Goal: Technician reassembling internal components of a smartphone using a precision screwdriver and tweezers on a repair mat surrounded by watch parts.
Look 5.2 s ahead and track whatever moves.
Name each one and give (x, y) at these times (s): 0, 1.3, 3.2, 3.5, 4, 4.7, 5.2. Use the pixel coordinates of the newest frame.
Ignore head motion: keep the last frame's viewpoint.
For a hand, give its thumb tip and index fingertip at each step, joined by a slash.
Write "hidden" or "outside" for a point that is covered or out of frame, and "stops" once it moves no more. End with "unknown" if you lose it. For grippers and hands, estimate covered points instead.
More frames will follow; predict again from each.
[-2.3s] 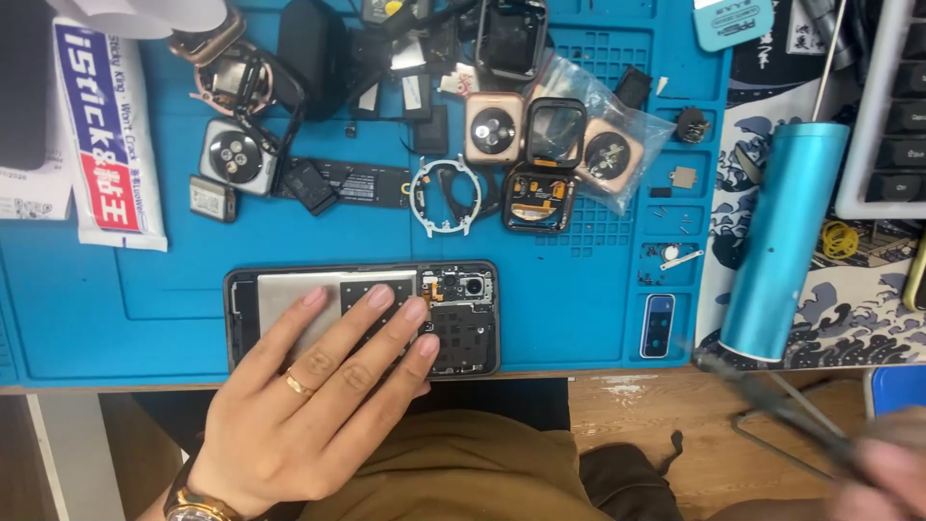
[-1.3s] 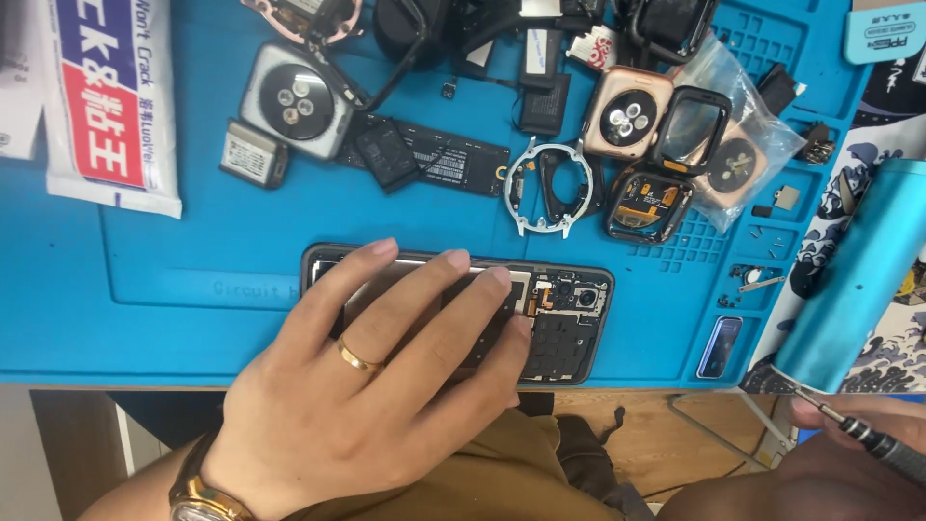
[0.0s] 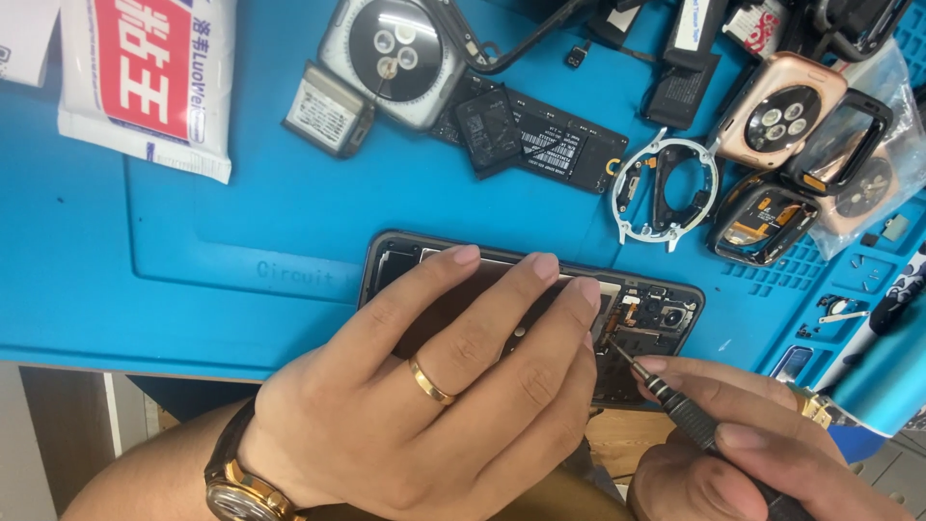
black precision screwdriver: (702, 428) (774, 480) outside outside outside (716, 339) outside
thin silver metal bracket: (843, 317) (843, 317) (843, 317) (843, 317) (857, 384) (635, 347) (641, 326)
left hand: (587, 383)/(585, 350) (642, 445)/(610, 349) (646, 458)/(660, 347) (651, 456)/(660, 344) (642, 443)/(652, 348) (627, 432)/(630, 336) (625, 409)/(647, 369)
right hand: (725, 497)/(707, 426) (722, 436)/(742, 428) (917, 403)/(924, 378) (848, 326)/(906, 319) (865, 389)/(873, 392) (661, 336)/(669, 317) (805, 369)/(796, 361)

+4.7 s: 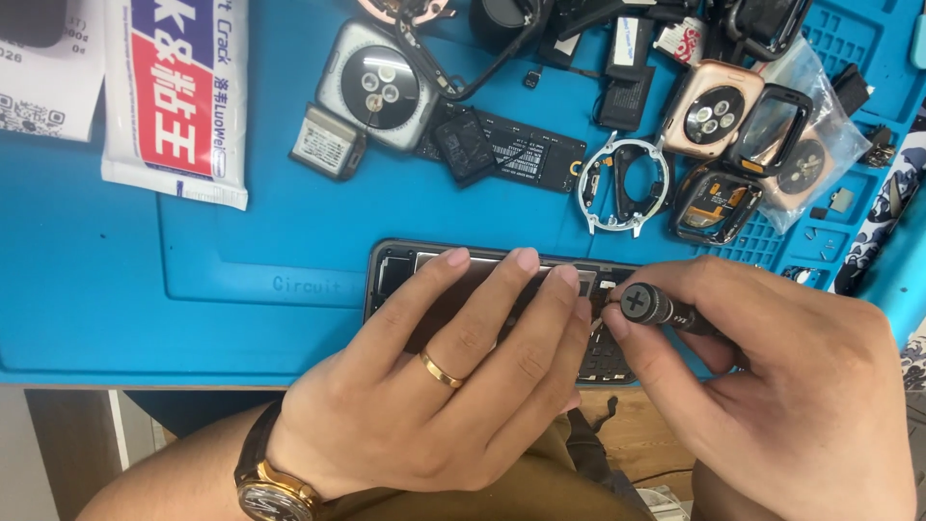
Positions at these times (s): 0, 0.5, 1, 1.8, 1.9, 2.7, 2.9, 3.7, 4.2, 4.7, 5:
black precision screwdriver: (668, 311) (878, 409) (828, 490) (660, 375) (664, 375) (743, 367) (803, 467) hidden hidden hidden hidden
thin silver metal bracket: (598, 323) (598, 303) hidden hidden hidden hidden hidden (575, 508) (664, 459) (617, 339) (593, 322)
left hand: (589, 390)/(587, 311) (593, 377)/(603, 338) (586, 354)/(603, 321) (581, 368)/(608, 296) (580, 361)/(604, 295) (564, 371)/(586, 298) (566, 399)/(572, 367) outside/(572, 365) (645, 463)/(592, 336) (597, 393)/(570, 344) (579, 348)/(574, 306)
right hand: (622, 313)/(628, 297) (745, 329)/(740, 325) (748, 437)/(724, 405) (607, 337)/(613, 293) (603, 331)/(615, 295) (637, 363)/(665, 358) (642, 441)/(662, 432) (709, 465)/(730, 520) (686, 488)/(699, 492) (609, 399)/(621, 374) (593, 377)/(598, 370)

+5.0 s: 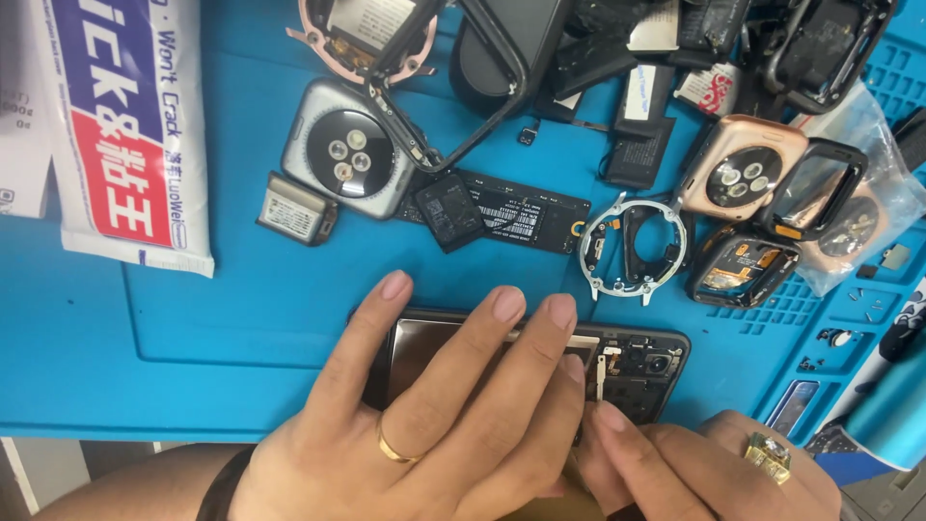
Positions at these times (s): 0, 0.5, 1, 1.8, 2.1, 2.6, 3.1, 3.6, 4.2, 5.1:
black precision screwdriver: hidden hidden hidden (692, 466) (686, 459) (673, 466) (671, 476) (670, 471) (659, 496) (637, 500)
left hand: (580, 417)/(577, 371) (582, 433)/(603, 369) (589, 414)/(592, 388) (598, 447)/(605, 394) (597, 422)/(600, 394) (591, 410)/(602, 392) (600, 418)/(610, 377) (603, 413)/(605, 378) (600, 428)/(619, 366) (589, 432)/(601, 400)
right hand: (601, 422)/(607, 415) (614, 468)/(610, 427) (645, 516)/(633, 457) (723, 474)/(656, 433) (714, 515)/(693, 438) (701, 499)/(678, 417) (696, 508)/(665, 430) (647, 513)/(690, 453) (646, 516)/(649, 452) (649, 520)/(626, 455)

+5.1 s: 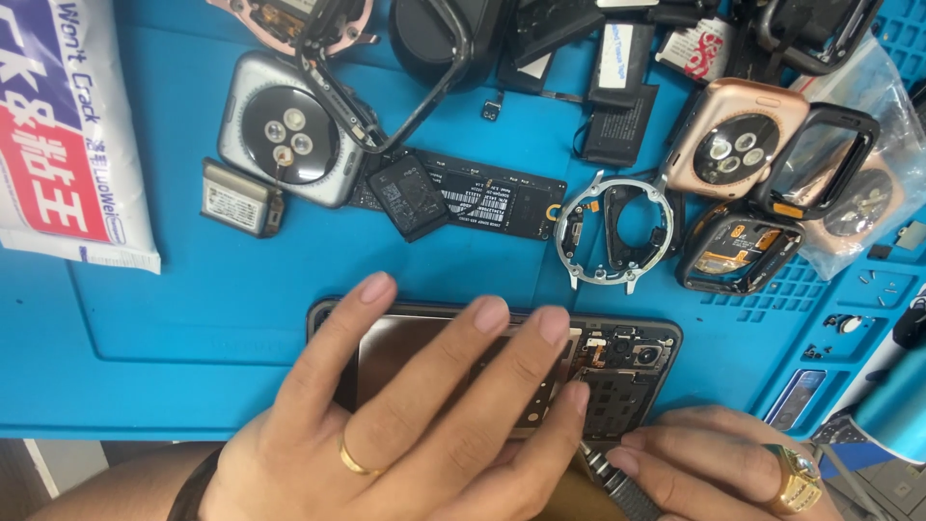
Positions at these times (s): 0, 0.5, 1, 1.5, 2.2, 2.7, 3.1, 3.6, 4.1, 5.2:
black precision screwdriver: (625, 492) (627, 495) (616, 512) hidden hidden hidden hidden (916, 511) outside outside
left hand: (563, 426)/(577, 393) (551, 448)/(558, 400) (529, 478)/(554, 410) (571, 476)/(589, 341) (564, 463)/(590, 349) (562, 408)/(563, 370) (562, 424)/(578, 361) (562, 480)/(594, 371) (547, 466)/(574, 376) (564, 456)/(575, 425)
right hand: (638, 512)/(614, 446) outside/(637, 495) (604, 445)/(601, 381) (551, 470)/(555, 435) (579, 449)/(571, 403) (588, 461)/(586, 406) outside/(715, 465) outside/(817, 442) outside outside/(854, 464)

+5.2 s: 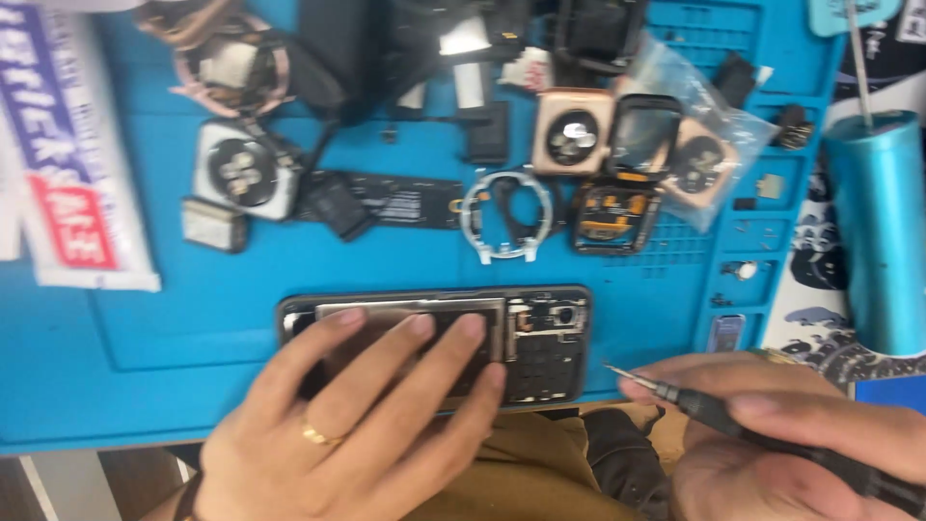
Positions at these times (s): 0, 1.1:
black precision screwdriver: (760, 431) (662, 377)
left hand: (489, 410)/(493, 382) (461, 419)/(477, 363)
right hand: (818, 476)/(741, 391) (645, 375)/(650, 347)

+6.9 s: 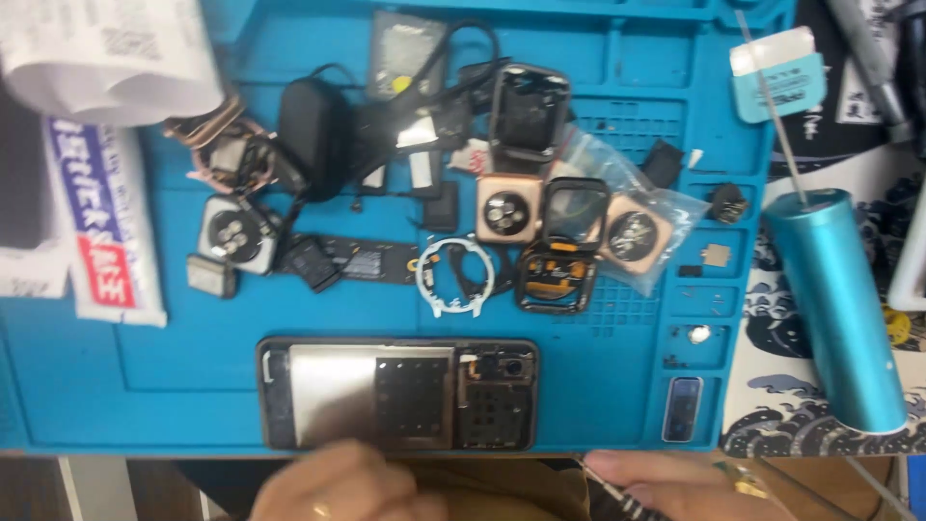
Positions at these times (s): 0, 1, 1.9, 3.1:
black precision screwdriver: (631, 502) (610, 508) (611, 509) (596, 490)
left hand: (489, 475)/(490, 486) (389, 473)/(409, 476) (418, 470)/(413, 475) outside/(351, 500)
right hand: outside/(611, 475) outside/(577, 472) (605, 508)/(565, 440) (579, 507)/(554, 442)

